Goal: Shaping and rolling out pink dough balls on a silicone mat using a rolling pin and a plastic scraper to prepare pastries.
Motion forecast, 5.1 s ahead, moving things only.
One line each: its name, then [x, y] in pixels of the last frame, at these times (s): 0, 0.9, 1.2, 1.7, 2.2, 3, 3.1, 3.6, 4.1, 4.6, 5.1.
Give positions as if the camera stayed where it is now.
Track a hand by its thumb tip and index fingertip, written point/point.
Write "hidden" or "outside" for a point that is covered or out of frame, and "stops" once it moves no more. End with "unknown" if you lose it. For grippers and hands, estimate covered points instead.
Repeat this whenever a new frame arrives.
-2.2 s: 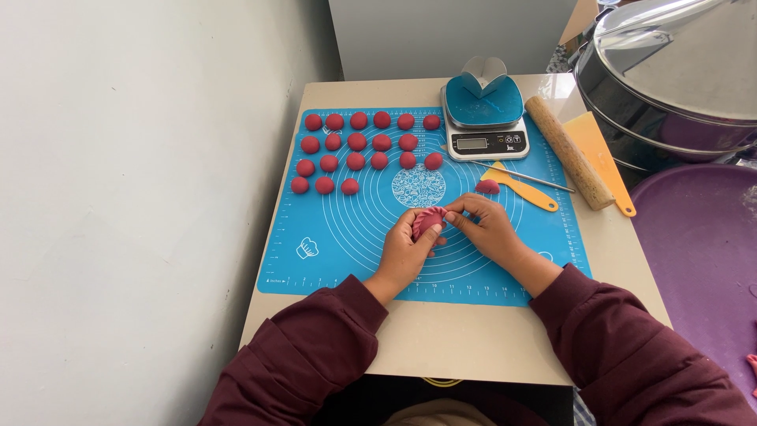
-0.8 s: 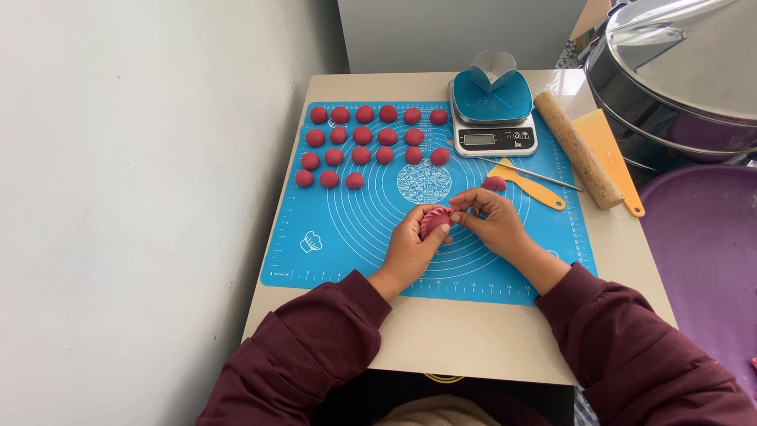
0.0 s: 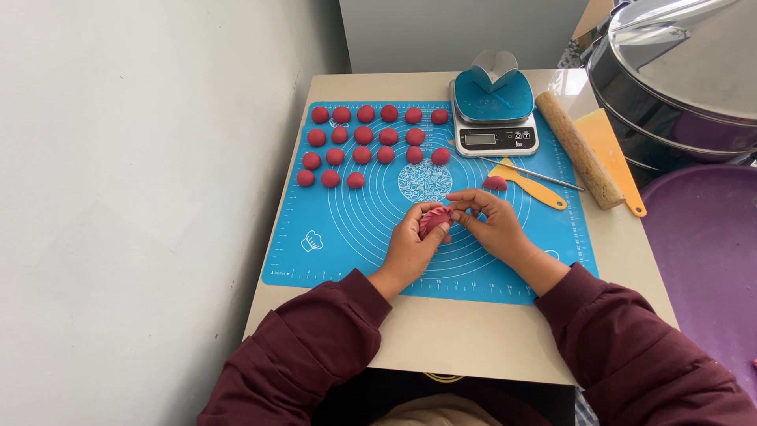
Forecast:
pleated pink dough pastry: [434, 220] [433, 220] [434, 219] [437, 220] [451, 224] [443, 230] [442, 228] [446, 226] stops
small orange scraper with handle: [530, 187] [530, 187] [530, 187] [530, 187] [530, 187] [530, 187] [530, 187] [518, 179] [521, 180] [529, 184] [532, 169]
left hand: [446, 225]/[443, 206] [443, 229]/[440, 209] [444, 229]/[441, 210] [447, 227]/[442, 210] [460, 234]/[449, 210] [446, 220]/[448, 214] stops
right hand: [453, 213]/[447, 198] [452, 213]/[445, 202] [452, 213]/[445, 201] [466, 195]/[463, 179] [488, 195]/[496, 168] [526, 190]/[525, 179] [527, 189]/[527, 179] [525, 192]/[536, 188] [525, 194]/[542, 194] [528, 198]/[542, 181] [540, 176]/[543, 172]

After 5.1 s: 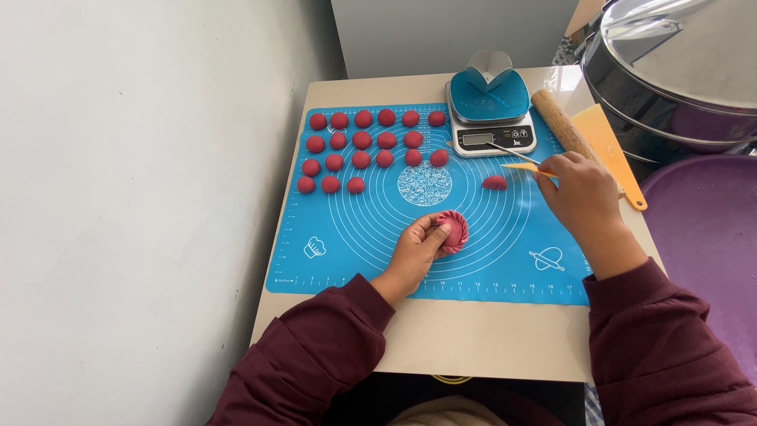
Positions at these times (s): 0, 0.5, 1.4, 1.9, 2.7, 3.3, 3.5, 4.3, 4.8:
small orange scraper with handle: [531, 168] [529, 165] [512, 196] [515, 193] [519, 198] [506, 200] [506, 199] [493, 197] [488, 203]
thin metal rod: [533, 161] [519, 156] [532, 166] stops
right hand: [540, 175]/[543, 170] [533, 164]/[558, 145] [489, 196]/[487, 186] [497, 187]/[490, 198] [490, 196]/[496, 184] [483, 215]/[481, 182] [491, 211]/[488, 177] [484, 210]/[485, 186] [479, 213]/[478, 193]

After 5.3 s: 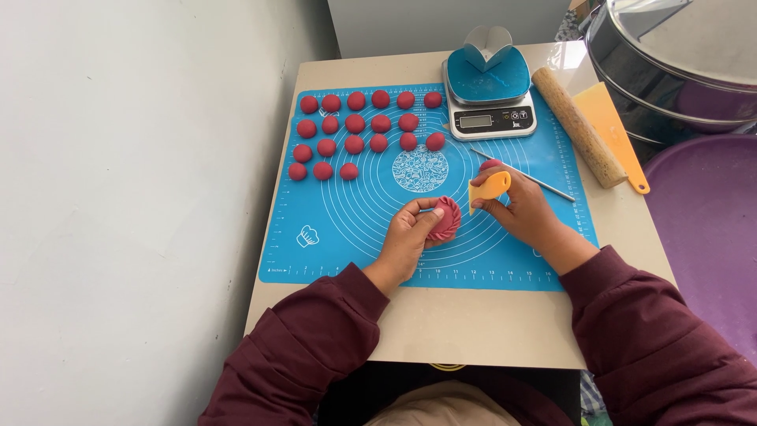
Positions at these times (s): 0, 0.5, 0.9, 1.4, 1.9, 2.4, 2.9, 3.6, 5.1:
small orange scraper with handle: [486, 191] [487, 189] [486, 191] [488, 192] [488, 192] [490, 193] [497, 209] [492, 207] [504, 193]
right hand: [475, 199]/[475, 179] [474, 200]/[474, 180] [475, 200]/[475, 180] [475, 200]/[476, 180] [475, 203]/[477, 179] [475, 203]/[478, 180] [471, 209]/[483, 192] [472, 210]/[476, 192] [477, 198]/[491, 176]

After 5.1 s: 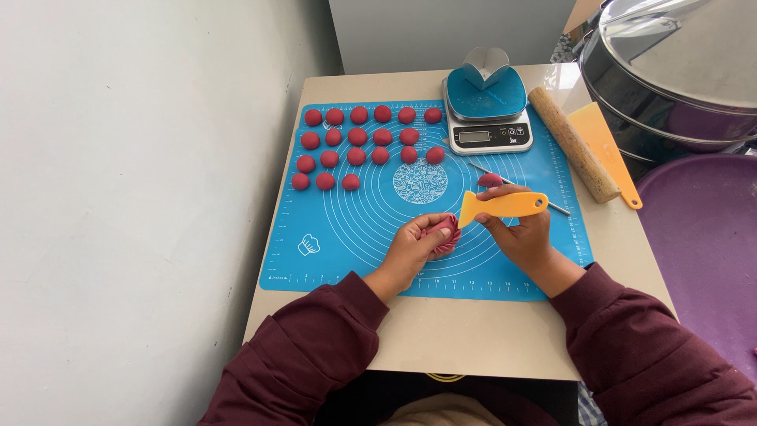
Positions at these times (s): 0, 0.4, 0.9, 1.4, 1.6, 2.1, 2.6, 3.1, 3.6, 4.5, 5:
right hand: [475, 210]/[489, 189] [475, 214]/[484, 195] [475, 212]/[483, 196] [473, 212]/[482, 197] [474, 210]/[483, 195] [482, 211]/[485, 197] [486, 210]/[486, 197] [493, 207]/[490, 193] [493, 208]/[488, 195] [491, 208]/[487, 194] [481, 208]/[489, 193]

